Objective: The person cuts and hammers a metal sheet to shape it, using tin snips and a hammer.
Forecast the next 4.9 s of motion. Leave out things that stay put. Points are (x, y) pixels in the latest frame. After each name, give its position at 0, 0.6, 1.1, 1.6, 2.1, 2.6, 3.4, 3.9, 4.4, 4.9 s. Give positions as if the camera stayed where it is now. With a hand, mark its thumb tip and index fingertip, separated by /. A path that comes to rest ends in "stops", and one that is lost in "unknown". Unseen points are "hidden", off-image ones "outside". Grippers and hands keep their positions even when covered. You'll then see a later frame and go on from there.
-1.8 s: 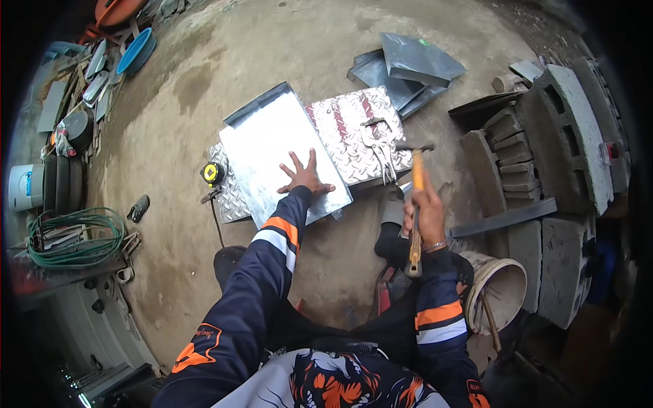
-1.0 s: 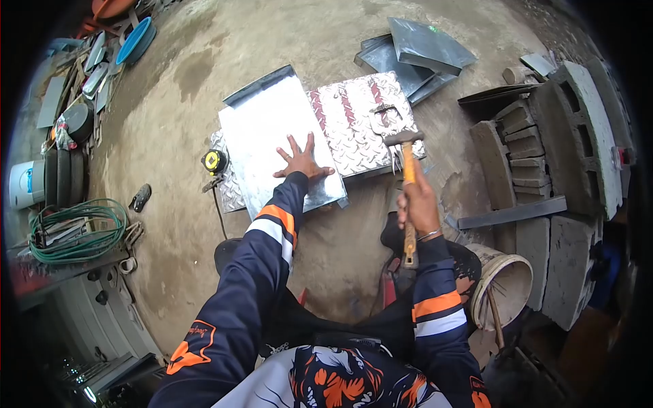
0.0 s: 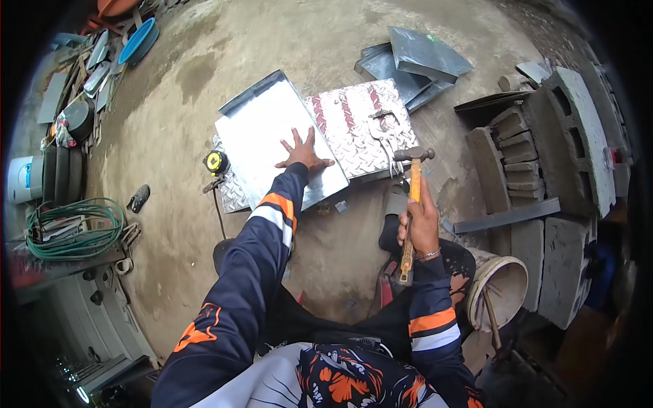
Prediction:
galvanized metal sheet with folded edges: (278, 143) (280, 144) (274, 143) (271, 144) (271, 145) (277, 148) (270, 147) (269, 146) (265, 148) (263, 150)
hammer with yellow handle: (414, 202) (379, 181) (391, 185) (370, 193) (386, 200) (389, 205) (382, 210) (381, 186) (339, 206) (334, 218)
left hand: (334, 168)/(313, 129) (338, 180)/(319, 140) (331, 183)/(316, 141) (328, 186)/(314, 143) (326, 190)/(317, 145) (324, 204)/(322, 159) (318, 207)/(318, 163) (316, 202)/(314, 153) (313, 198)/(309, 151) (312, 196)/(307, 151)
right hand: (410, 201)/(421, 178) (384, 176)/(390, 157) (387, 184)/(391, 162) (365, 192)/(369, 169) (384, 204)/(388, 180) (384, 208)/(396, 189) (380, 213)/(388, 190) (372, 186)/(386, 167) (344, 203)/(353, 179) (340, 214)/(355, 191)

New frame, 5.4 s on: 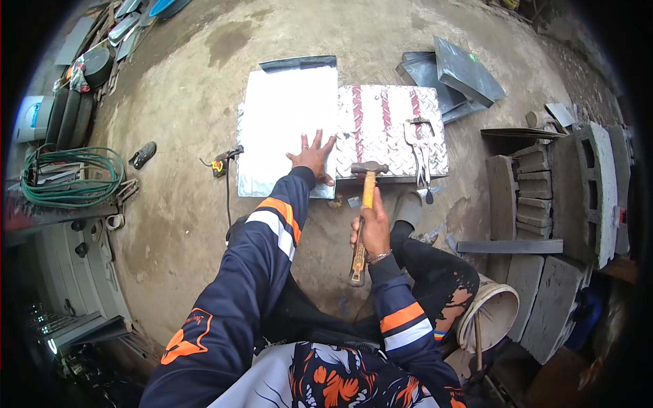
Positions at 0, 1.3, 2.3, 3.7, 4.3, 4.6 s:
galvanized metal sheet with folded edges: (290, 128) (284, 130) (283, 146) (265, 151) (322, 182) (342, 199)
hammer with yellow handle: (365, 209) (426, 245) (391, 247) (362, 260) stops
left hand: (330, 186)/(335, 137) (339, 161)/(332, 151) (319, 227)/(308, 203) (277, 202)/(272, 188) (273, 201)/(263, 194) (297, 222)/(284, 213)
right hand: (365, 206)/(376, 185) (425, 247)/(433, 221) (385, 238)/(382, 239) (338, 194)/(336, 201) (366, 228)/(362, 229) (379, 243)/(375, 239)

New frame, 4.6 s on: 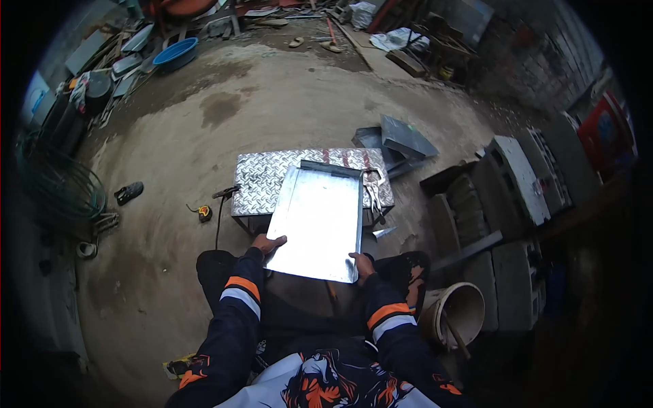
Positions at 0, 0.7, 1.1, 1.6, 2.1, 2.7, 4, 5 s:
galvanized metal sheet with folded edges: (318, 221) (316, 227) (319, 227) (319, 228) (316, 226) (310, 228) (334, 189) (313, 194)
left hand: (284, 240)/(271, 238) (286, 247)/(274, 253) (289, 244)/(277, 251) (285, 244)/(270, 249) (287, 247)/(280, 247) (281, 254)/(269, 257) (336, 220)/(333, 231) (277, 207)/(278, 209)
right hand: (349, 251)/(345, 254) (343, 259)/(343, 262) (363, 246)/(343, 251) (373, 244)/(343, 245) (348, 258)/(351, 259) (349, 261)/(351, 257) (399, 244)/(395, 243) (382, 209)/(373, 214)

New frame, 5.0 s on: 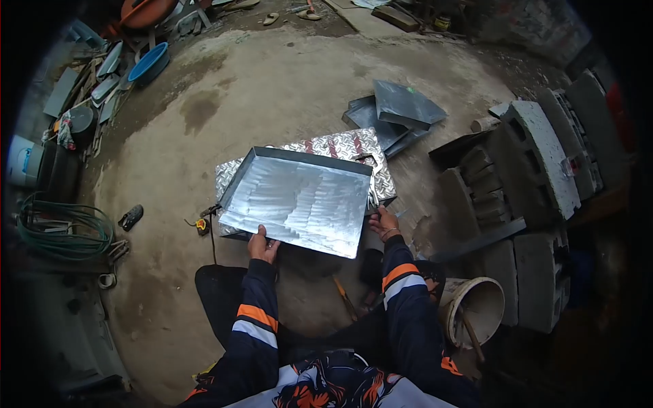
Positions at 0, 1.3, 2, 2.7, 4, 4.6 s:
galvanized metal sheet with folded edges: (298, 200) (313, 188) (313, 188) (313, 188) (321, 190) (326, 192)
locking C-clamp pliers: (371, 187) (314, 266) (303, 274) (282, 259) (307, 263) (305, 266)
left hand: (260, 223)/(262, 223) (323, 278)/(330, 284) (323, 283)/(321, 287) (296, 269)/(297, 272) (249, 224)/(264, 232) (269, 218)/(284, 232)
right hand: (381, 203)/(373, 209) (322, 297)/(321, 283) (317, 309)/(312, 293) (291, 288)/(292, 280) (320, 289)/(319, 275) (316, 292)/(315, 276)

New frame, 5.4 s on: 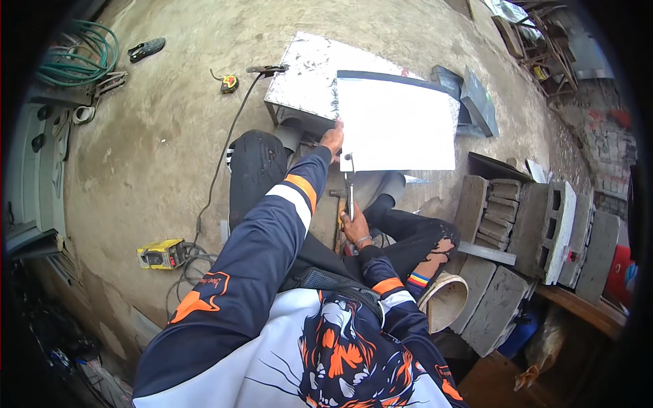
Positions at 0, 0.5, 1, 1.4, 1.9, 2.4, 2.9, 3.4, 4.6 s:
right hand: (342, 214)/(350, 198) (343, 209)/(347, 207) (348, 216)/(349, 212) (347, 215)/(349, 214) (353, 204)/(349, 214) (356, 202)/(350, 210) (348, 208)/(350, 205) (356, 210)/(357, 205) (361, 208)/(369, 184)

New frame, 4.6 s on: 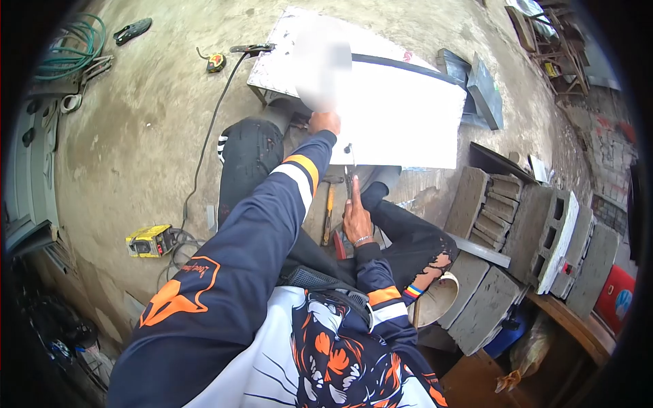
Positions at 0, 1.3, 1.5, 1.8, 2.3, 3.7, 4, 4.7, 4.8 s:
left hand: (332, 107)/(329, 116) (353, 112)/(342, 80) (351, 134)/(370, 94) (349, 136)/(372, 94) unknown

